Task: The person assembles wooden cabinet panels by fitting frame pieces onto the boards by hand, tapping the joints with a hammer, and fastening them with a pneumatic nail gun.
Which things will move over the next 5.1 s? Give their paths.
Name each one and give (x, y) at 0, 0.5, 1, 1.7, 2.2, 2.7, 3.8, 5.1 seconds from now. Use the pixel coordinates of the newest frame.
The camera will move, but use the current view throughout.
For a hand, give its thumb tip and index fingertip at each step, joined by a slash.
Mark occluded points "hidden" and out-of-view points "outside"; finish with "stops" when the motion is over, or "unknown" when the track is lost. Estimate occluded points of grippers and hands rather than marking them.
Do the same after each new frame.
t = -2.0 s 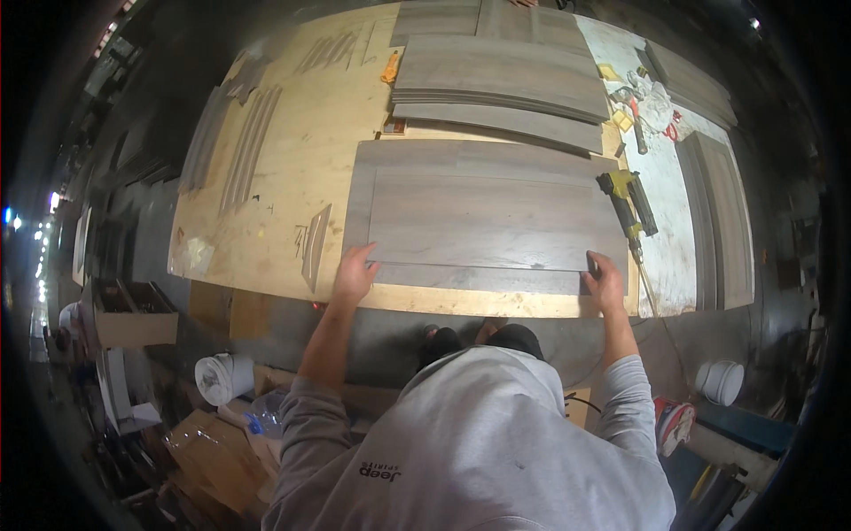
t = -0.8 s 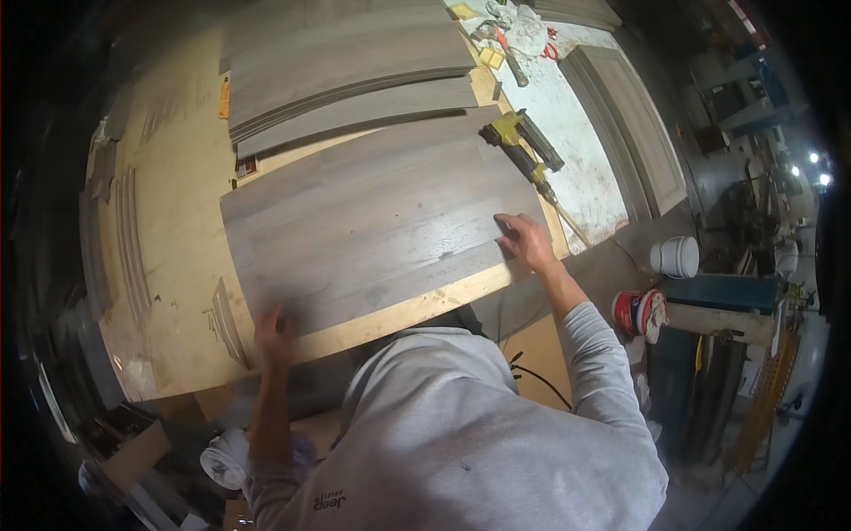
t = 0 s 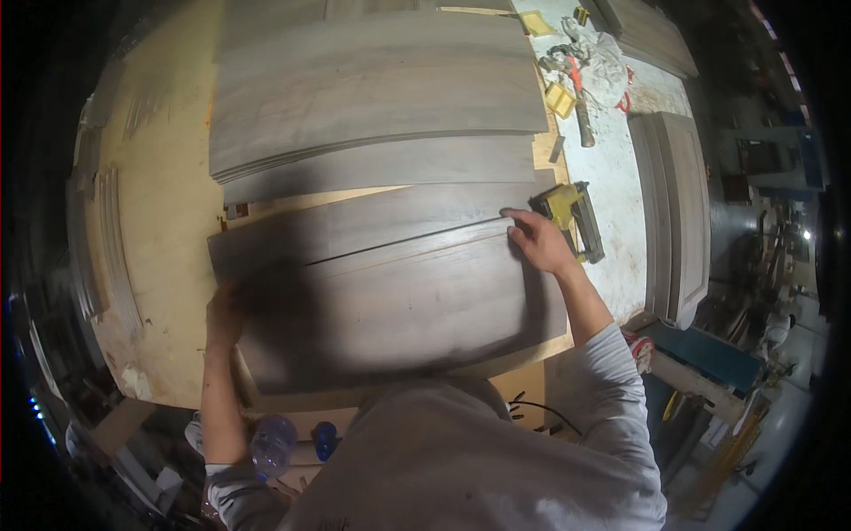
gray wooden cabinet door panel: (396, 303) (380, 314) (378, 315) (382, 313) (401, 294) (392, 294) (390, 305) (390, 305)
yellow pneumatic nail gun: (569, 216) (569, 216) (569, 216) (569, 216) (569, 216) (563, 209) (552, 334) (537, 369)
left hand: (241, 299)/(238, 284) (241, 310)/(238, 297) (272, 340)/(253, 318) (300, 375)/(286, 358) (289, 368)/(274, 349) (481, 336)/(486, 313) (491, 329)/(495, 308) (419, 347)/(416, 329)
right hand: (513, 229)/(510, 210) (513, 236)/(508, 220) (521, 253)/(525, 232) (534, 320)/(530, 301) (527, 320)/(525, 295) (538, 214)/(560, 179) (547, 348)/(545, 308) (530, 392)/(526, 353)

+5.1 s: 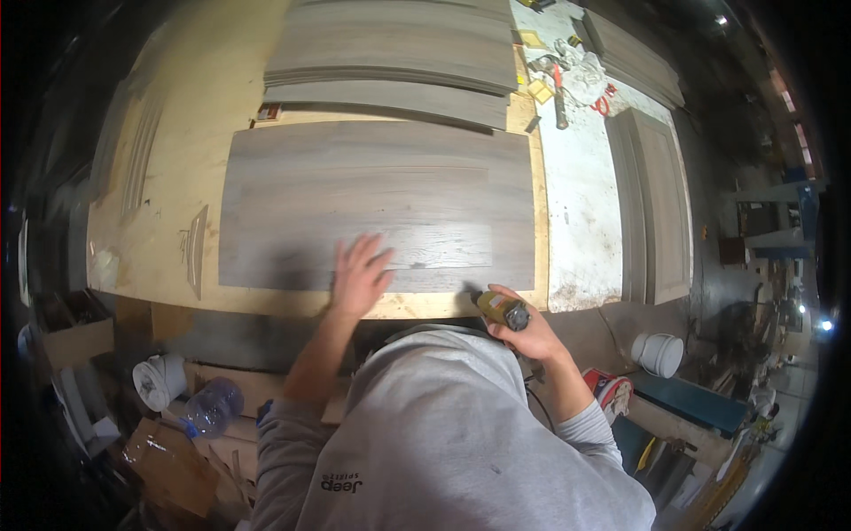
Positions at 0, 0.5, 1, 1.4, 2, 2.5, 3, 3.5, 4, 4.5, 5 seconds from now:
gray wooden cabinet door panel: (370, 226) (348, 223) (328, 230) (328, 223) (322, 226) (322, 220) (343, 221) (340, 224) (336, 221) stops
yellow pneumatic nail gun: (503, 312) (390, 291) (268, 271) (263, 269) (260, 265) (257, 261) (311, 245) (266, 169) (261, 169) (269, 166) (267, 161)
left hand: (387, 276)/(388, 253) (265, 276)/(257, 259) (261, 277)/(260, 265) (265, 278)/(263, 268) (263, 276)/(260, 267) (262, 268)/(259, 270) (266, 220)/(261, 209) (269, 196)/(264, 191) stops
right hand: (492, 328)/(492, 288) (382, 315)/(371, 271) (262, 286)/(257, 255) (256, 285)/(253, 254) (251, 281)/(252, 249) (248, 279)/(250, 243) (289, 247)/(310, 207) (248, 171)/(265, 153) (243, 173)/(258, 155) (250, 169)/(268, 149) (249, 163)/(266, 146)

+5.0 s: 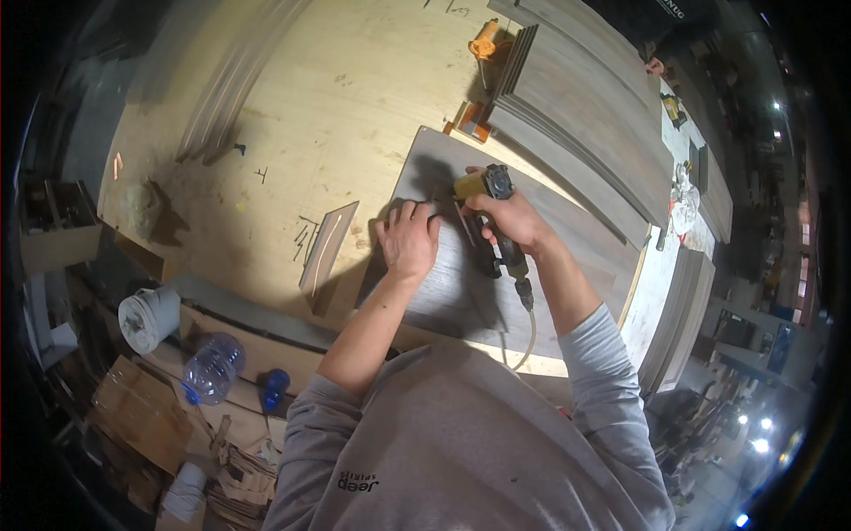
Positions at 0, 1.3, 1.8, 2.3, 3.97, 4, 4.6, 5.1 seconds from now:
yellow pneumatic nail gun: (487, 207) (630, 302) (632, 288) (628, 282) (635, 291) (636, 292) (630, 297) (623, 333)
left hand: (436, 222)/(428, 208) (377, 303)/(380, 283) (367, 302)/(374, 281) (364, 303)/(377, 281) (362, 301)/(372, 280) (361, 301)/(371, 280) (368, 300)/(378, 281) (459, 260)/(463, 234)
right hand: (471, 203)/(470, 174) (633, 297)/(633, 274) (632, 284)/(629, 260) (628, 279)/(624, 256) (635, 292)/(630, 266) (636, 293)/(631, 267) (629, 294)/(626, 269) (622, 333)/(624, 306)

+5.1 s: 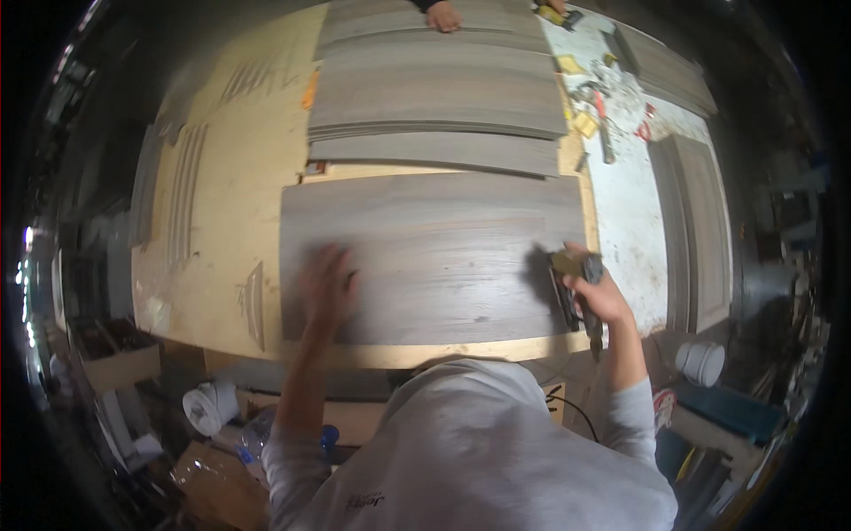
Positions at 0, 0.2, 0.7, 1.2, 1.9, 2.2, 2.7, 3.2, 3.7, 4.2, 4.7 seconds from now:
gray wooden cabinet door panel: (432, 281) (426, 281) (412, 304) (413, 308) (414, 308) (412, 308) (412, 304) (393, 301) (410, 300) (420, 297) (439, 295)
yellow pneumatic nail gun: (574, 281) (548, 313) (463, 320) (387, 313) (387, 316) (393, 316) (393, 315) (395, 337) (392, 346) (395, 347) (484, 325)
left hand: (353, 277)/(343, 254) (401, 238)/(393, 213) (399, 268)/(389, 253) (380, 263)/(376, 279) (380, 264)/(376, 276) (376, 263)/(376, 278) (381, 261)/(376, 273) (331, 269)/(332, 277) (303, 284)/(318, 291) (310, 285)/(319, 289) (315, 297)/(296, 298)
right hand: (565, 283)/(565, 248) (537, 323)/(543, 281) (447, 342)/(461, 291) (382, 348)/(376, 285) (384, 356)/(375, 288) (388, 351)/(382, 286) (390, 350)/(382, 285) (394, 373)/(386, 308) (395, 382)/(383, 318) (400, 387)/(386, 318) (466, 352)/(487, 296)

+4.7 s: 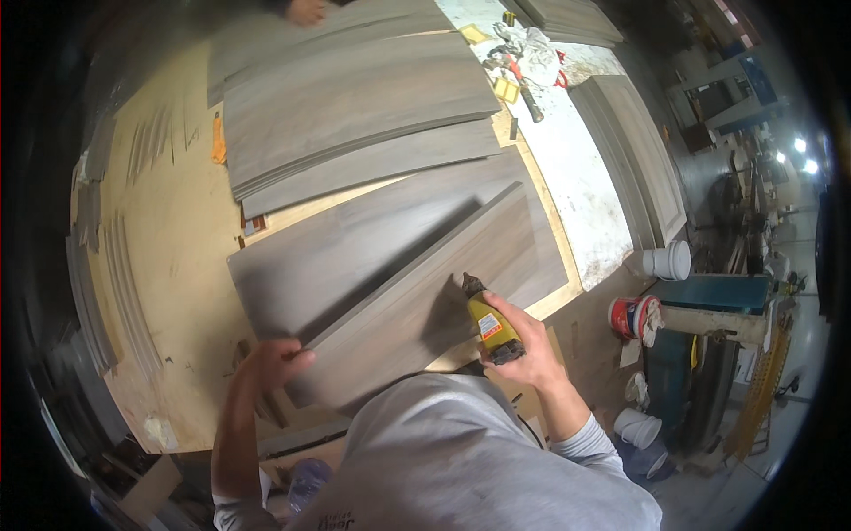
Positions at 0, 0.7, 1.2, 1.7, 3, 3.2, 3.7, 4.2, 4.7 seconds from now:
gray wooden cabinet door panel: (425, 305) (431, 274) (419, 278) (419, 278) (422, 306) (419, 304) (424, 296) stops
yellow pneumatic nail gun: (492, 324) (549, 285) (557, 227) (540, 258) (387, 363) (463, 356) (507, 328) (499, 324) (520, 303)
left hand: (311, 359)/(291, 366) (316, 315)/(300, 289) (328, 365)/(319, 367) (336, 369)/(321, 367) (371, 372)/(346, 360) (383, 377)/(346, 358) (375, 383)/(347, 363) stops
right hand: (484, 353)/(486, 297) (547, 306)/(551, 259) (555, 227)/(543, 205) (533, 262)/(525, 229) (381, 391)/(361, 350) (453, 385)/(442, 342) (501, 348)/(495, 309) (493, 345)/(485, 306) (513, 319)/(510, 277)

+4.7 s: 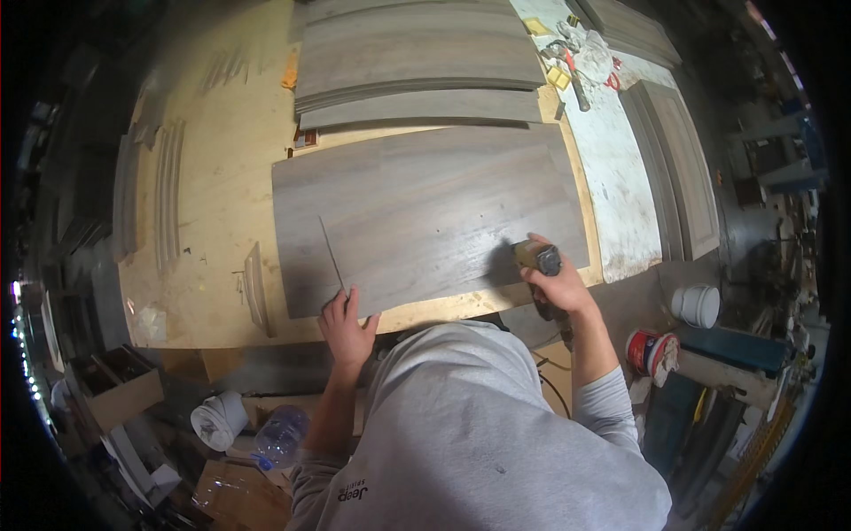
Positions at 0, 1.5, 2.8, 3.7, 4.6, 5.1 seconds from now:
gray wooden cabinet door panel: (445, 239) (460, 221) (446, 265) (517, 161) (542, 157) (553, 172)
yellow pneumatic nail gun: (536, 267) (615, 206) stops
claw hammer with orange and black handle: (574, 77) (574, 77) (574, 77) (574, 77) (640, 136) (615, 190)
left hand: (376, 317)/(354, 289) (293, 238)/(293, 212) (338, 295)/(327, 275) (559, 164)/(544, 139) (542, 162)/(556, 146) (544, 166)/(561, 152)
right hand: (525, 274)/(530, 237) (636, 232)/(614, 206) (587, 290)/(583, 270) (582, 138)/(581, 131) (629, 141)/(613, 136) (613, 188)/(595, 191)

